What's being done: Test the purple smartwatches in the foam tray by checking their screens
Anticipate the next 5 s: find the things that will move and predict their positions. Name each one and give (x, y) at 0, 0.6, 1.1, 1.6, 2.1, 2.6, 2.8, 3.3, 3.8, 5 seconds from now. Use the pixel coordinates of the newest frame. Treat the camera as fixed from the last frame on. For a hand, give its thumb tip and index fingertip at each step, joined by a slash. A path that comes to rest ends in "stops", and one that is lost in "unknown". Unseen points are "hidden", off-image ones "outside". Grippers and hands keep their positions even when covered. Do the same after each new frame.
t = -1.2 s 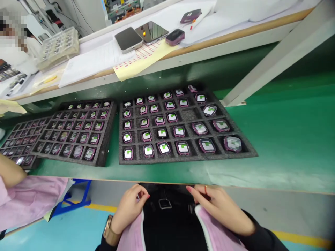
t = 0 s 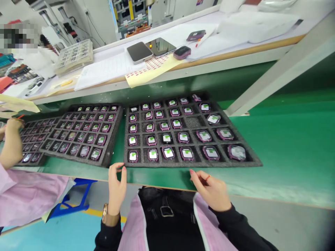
left hand: (123, 168)/(123, 165) (127, 161)/(120, 154) (128, 159)/(121, 149) (131, 160)/(122, 150) (130, 161)/(121, 151) (129, 160)/(127, 151) (126, 163)/(128, 156) (128, 165)/(129, 156) (129, 165)/(128, 155) (133, 160)/(133, 151)
right hand: (191, 173)/(194, 182) (190, 169)/(191, 180) (183, 165)/(191, 173) (214, 167)/(216, 174) (226, 172)/(223, 185) (189, 170)/(180, 167) (164, 165)/(154, 157) (159, 161)/(148, 153) (159, 160)/(148, 154) (173, 155)/(162, 149)

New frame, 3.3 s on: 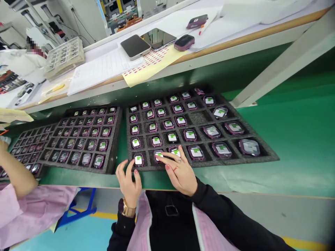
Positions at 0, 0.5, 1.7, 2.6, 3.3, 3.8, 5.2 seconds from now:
left hand: (133, 170)/(133, 160) (134, 170)/(132, 160) (137, 165)/(137, 155) (137, 164)/(137, 154) (137, 164)/(133, 152) (135, 163)/(129, 152) (134, 161)/(128, 152)
right hand: (167, 164)/(154, 157) (166, 163)/(154, 158) (181, 157)/(169, 152) (185, 162)/(172, 157) (214, 158)/(198, 153) (231, 156)/(210, 150) (219, 160)/(201, 149)

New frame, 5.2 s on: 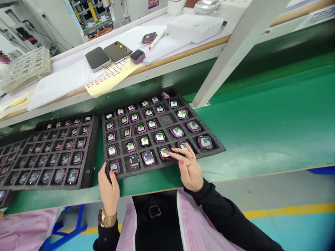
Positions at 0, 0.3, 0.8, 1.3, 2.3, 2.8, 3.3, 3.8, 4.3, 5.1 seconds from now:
black foam tray of purple smartwatches: (153, 131) (153, 131) (153, 131) (153, 131) (153, 131) (153, 131) (153, 135) (155, 141) stops
left hand: (111, 172)/(105, 163) (110, 172)/(105, 163) (110, 172)/(105, 163) (111, 172)/(106, 162) (107, 172)/(104, 163) (107, 172)/(104, 162) (108, 177)/(104, 165) (104, 175)/(102, 165) (105, 165)/(109, 157) (106, 166)/(106, 154)
right hand: (180, 160)/(165, 152) (201, 155)/(184, 147) (212, 153)/(192, 146) (221, 149)/(203, 142) (232, 147)/(210, 139) (228, 145)/(212, 136) (216, 144)/(214, 138) (215, 154)/(207, 141) (137, 168)/(130, 157) (134, 168)/(126, 158)

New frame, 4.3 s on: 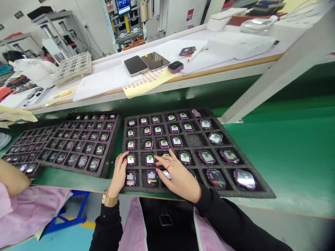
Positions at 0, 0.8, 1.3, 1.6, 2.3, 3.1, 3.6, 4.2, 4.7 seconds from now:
right hand: (158, 169)/(152, 156) (155, 168)/(147, 157) (169, 167)/(160, 156) (152, 168)/(144, 161) (168, 166)/(158, 161) (152, 167)/(144, 164) (174, 164)/(164, 159) (189, 163)/(178, 155) (197, 163)/(185, 154)

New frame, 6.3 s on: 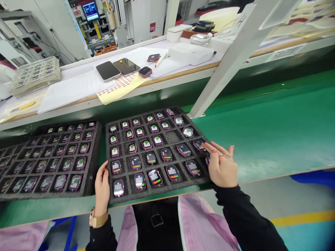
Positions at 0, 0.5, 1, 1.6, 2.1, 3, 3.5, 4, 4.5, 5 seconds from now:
black foam tray of purple smartwatches: (159, 147) (159, 147) (158, 148) (162, 158) stops
left hand: (106, 169)/(107, 163) (105, 168)/(104, 161) (107, 172)/(105, 163) (106, 186)/(104, 175) (106, 167)/(106, 159) (106, 168)/(105, 161) (106, 167)/(105, 160) (106, 168)/(106, 161) (105, 170)/(106, 164) (105, 172)/(105, 165)
right hand: (212, 151)/(198, 145) (219, 145)/(212, 141) (213, 144)/(207, 149) (222, 158)/(218, 168) (197, 136)/(192, 137) (195, 136)/(188, 138) (199, 147)/(187, 145) (198, 146)/(188, 149) (190, 148)/(177, 145) (165, 156)/(156, 156)

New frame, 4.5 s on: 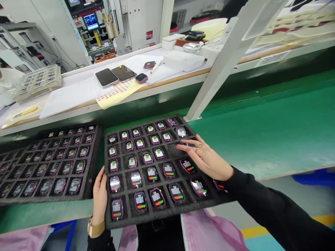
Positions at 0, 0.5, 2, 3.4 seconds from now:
right hand: (186, 150)/(174, 148) (163, 159)/(155, 159) (150, 161)/(141, 152) (136, 168)/(124, 160)

